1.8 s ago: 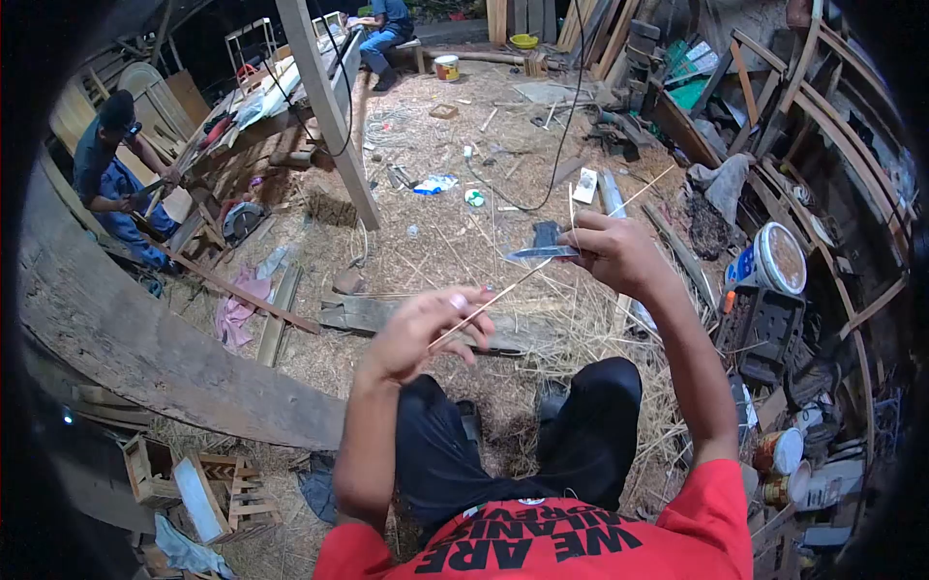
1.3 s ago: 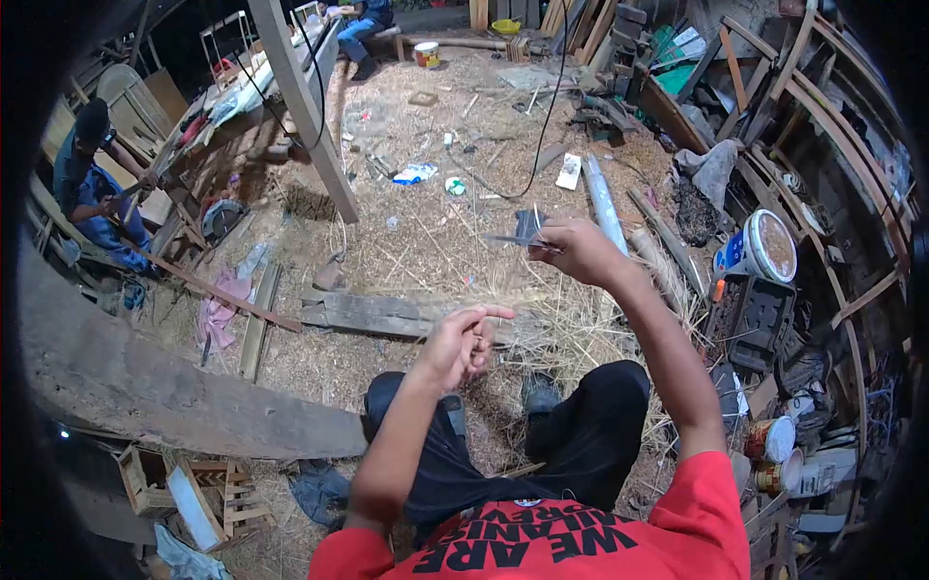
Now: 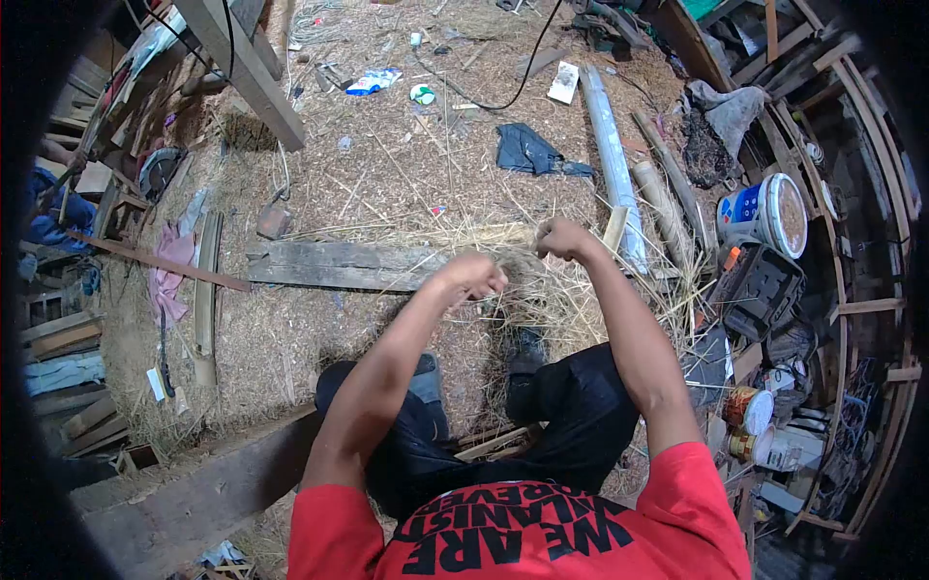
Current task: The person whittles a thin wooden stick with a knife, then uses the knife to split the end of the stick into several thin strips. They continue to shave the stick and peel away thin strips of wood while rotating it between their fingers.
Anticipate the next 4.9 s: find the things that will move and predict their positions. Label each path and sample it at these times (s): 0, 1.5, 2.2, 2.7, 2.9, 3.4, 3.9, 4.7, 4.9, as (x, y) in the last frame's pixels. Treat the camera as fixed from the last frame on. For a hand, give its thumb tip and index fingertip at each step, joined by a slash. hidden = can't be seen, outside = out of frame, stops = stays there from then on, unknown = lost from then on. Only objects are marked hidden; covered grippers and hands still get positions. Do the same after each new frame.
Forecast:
thin wooden stick: hidden (548, 164) (561, 139) (587, 155) (584, 157) (572, 143) (611, 160) (593, 146) (602, 133)
small metal knife: (547, 232) (582, 169) (513, 207) (487, 267) (496, 243) (526, 204) (588, 173) (495, 261) (503, 253)
left hand: (503, 274)/(505, 282) (506, 274)/(523, 236) (475, 280)/(510, 227) (474, 276)/(512, 240) (472, 279)/(512, 239) (476, 280)/(516, 226) (502, 293)/(541, 245) (480, 269)/(518, 239) (481, 274)/(518, 235)
right hand: (534, 245)/(543, 249) (577, 169)/(561, 164) (539, 254)/(517, 210) (522, 293)/(491, 258) (534, 278)/(508, 239) (554, 241)/(537, 200) (595, 191)/(581, 163) (533, 293)/(505, 255) (543, 285)/(515, 247)

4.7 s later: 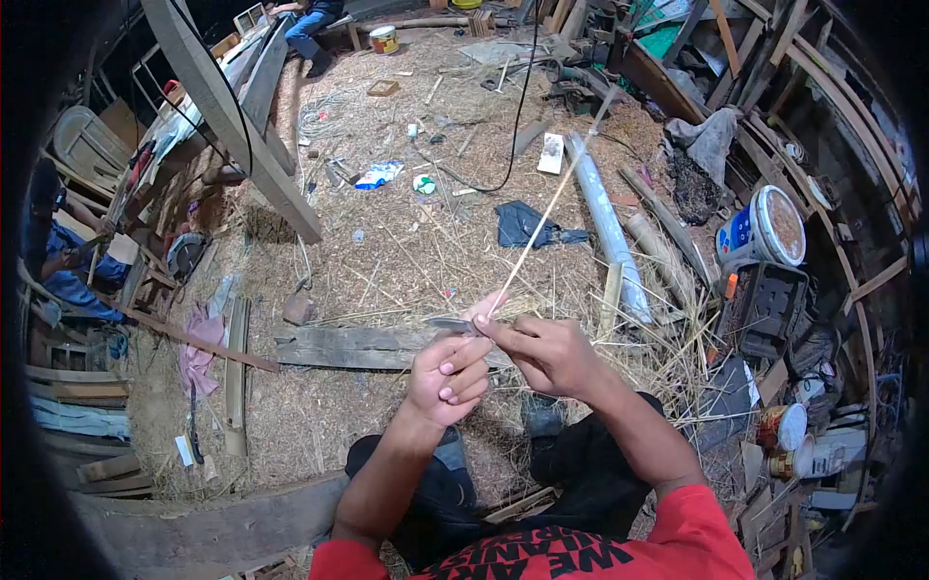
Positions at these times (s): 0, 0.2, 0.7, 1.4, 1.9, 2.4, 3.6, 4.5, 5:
thin wooden stick: (543, 220) (548, 208) (570, 243) (558, 225) (549, 236) (531, 227) (510, 249) (531, 267) (525, 259)
small metal knife: (476, 328) (482, 321) (593, 226) (488, 316) (548, 247) (593, 237) (479, 315) (579, 244) (486, 320)
left hand: (464, 335)/(492, 308) (465, 340)/(492, 305) (483, 367)/(515, 328) (464, 345)/(488, 324) (467, 362)/(498, 315) (448, 339)/(475, 301) (464, 334)/(490, 303) (487, 363)/(510, 321) (466, 339)/(493, 307)
right hand: (514, 351)/(480, 321) (522, 343)/(488, 314) (601, 252)/(593, 209) (522, 341)/(492, 309) (565, 280)/(546, 241) (585, 270)/(588, 233) (511, 346)/(477, 315) (570, 266)/(576, 221) (518, 347)/(487, 315)

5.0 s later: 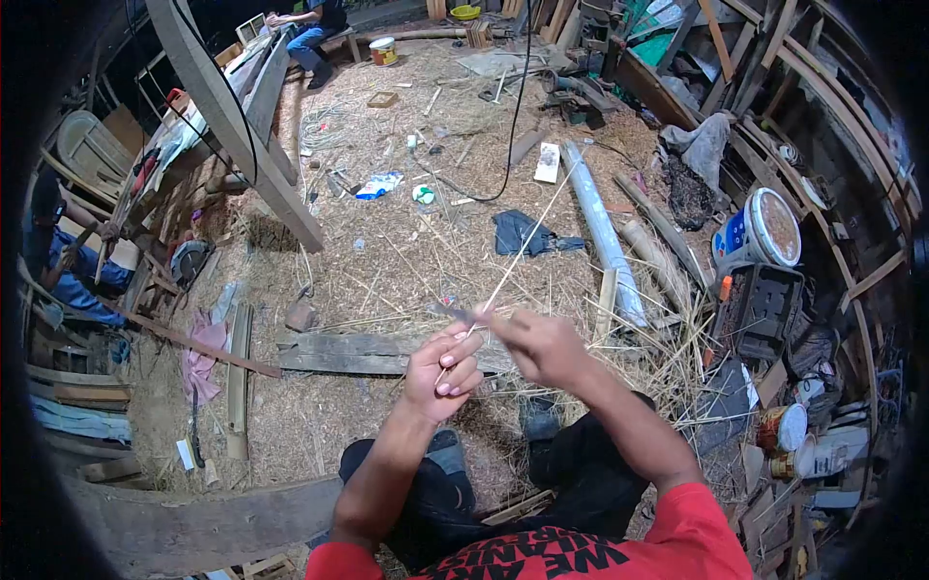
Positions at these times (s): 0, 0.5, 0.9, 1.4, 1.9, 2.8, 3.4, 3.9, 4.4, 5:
thin wooden stick: (515, 261) (506, 261) (502, 283) (502, 247) (508, 244) (510, 246) (501, 251) (506, 259) stops
small metal knife: (479, 319) (475, 318) (515, 275) (458, 324) (454, 333) (461, 327) (473, 309) (457, 328) (460, 334) (465, 330)
right hand: (511, 345)/(479, 314) (506, 347)/(472, 315) (537, 304)/(510, 268) (494, 350)/(465, 316) (494, 361)/(458, 332) (503, 350)/(470, 317) (511, 330)/(479, 298) (499, 350)/(467, 317) stops

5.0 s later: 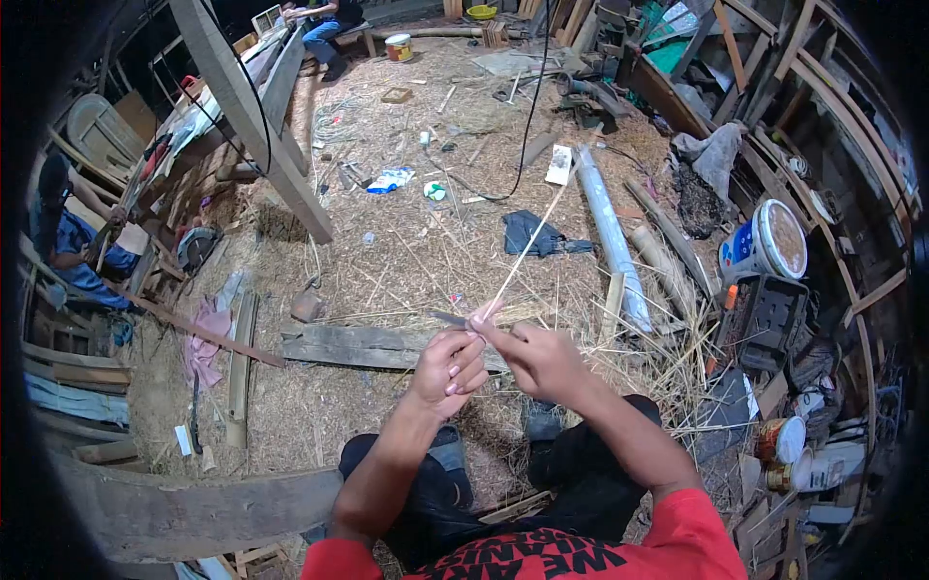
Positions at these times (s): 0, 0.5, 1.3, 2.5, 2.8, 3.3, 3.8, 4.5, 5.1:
thin wooden stick: (524, 254) (523, 242) (510, 252) (518, 248) (516, 265) (549, 268) (521, 247) (529, 275) (523, 241)
small metal knife: (476, 325) (474, 317) (487, 301) (488, 313) (516, 278) (563, 257) (489, 305) (570, 236) (491, 300)
left hand: (469, 334)/(491, 311) (462, 332)/(486, 304) (457, 330)/(481, 303) (463, 337)/(488, 304) (466, 344)/(492, 310) (489, 349)/(515, 320) (461, 334)/(487, 305) (464, 349)/(493, 316) (461, 331)/(487, 303)
right hand: (513, 345)/(485, 315) (511, 347)/(478, 316) (514, 338)/(482, 304) (515, 339)/(486, 304) (532, 305)/(513, 271) (547, 268)/(544, 250) (502, 340)/(485, 299) (571, 264)/(571, 222) (512, 328)/(493, 289)

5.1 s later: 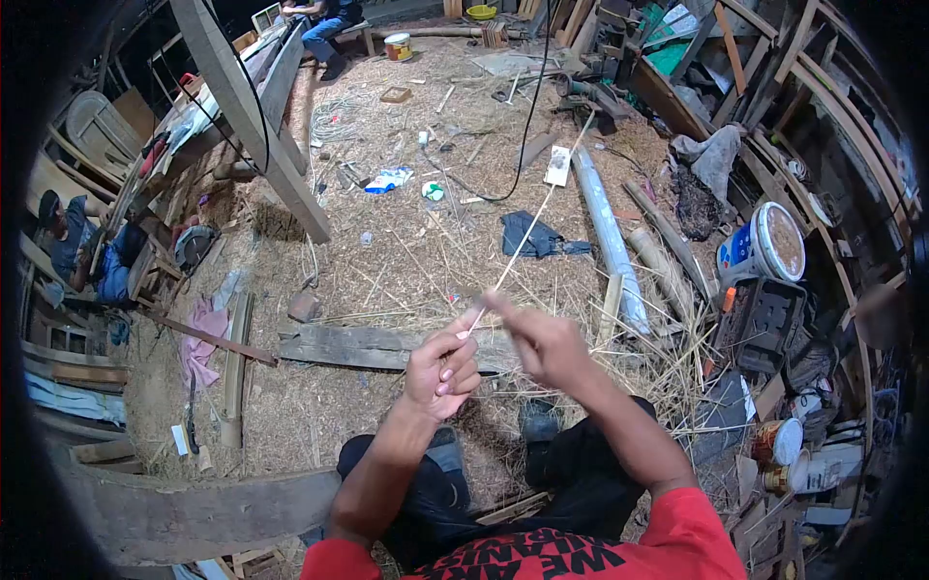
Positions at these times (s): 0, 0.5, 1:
left hand: (460, 333)/(486, 304) (468, 333)/(490, 316) (467, 333)/(477, 323)
right hand: (511, 330)/(493, 291) (516, 325)/(501, 288) (506, 343)/(482, 308)

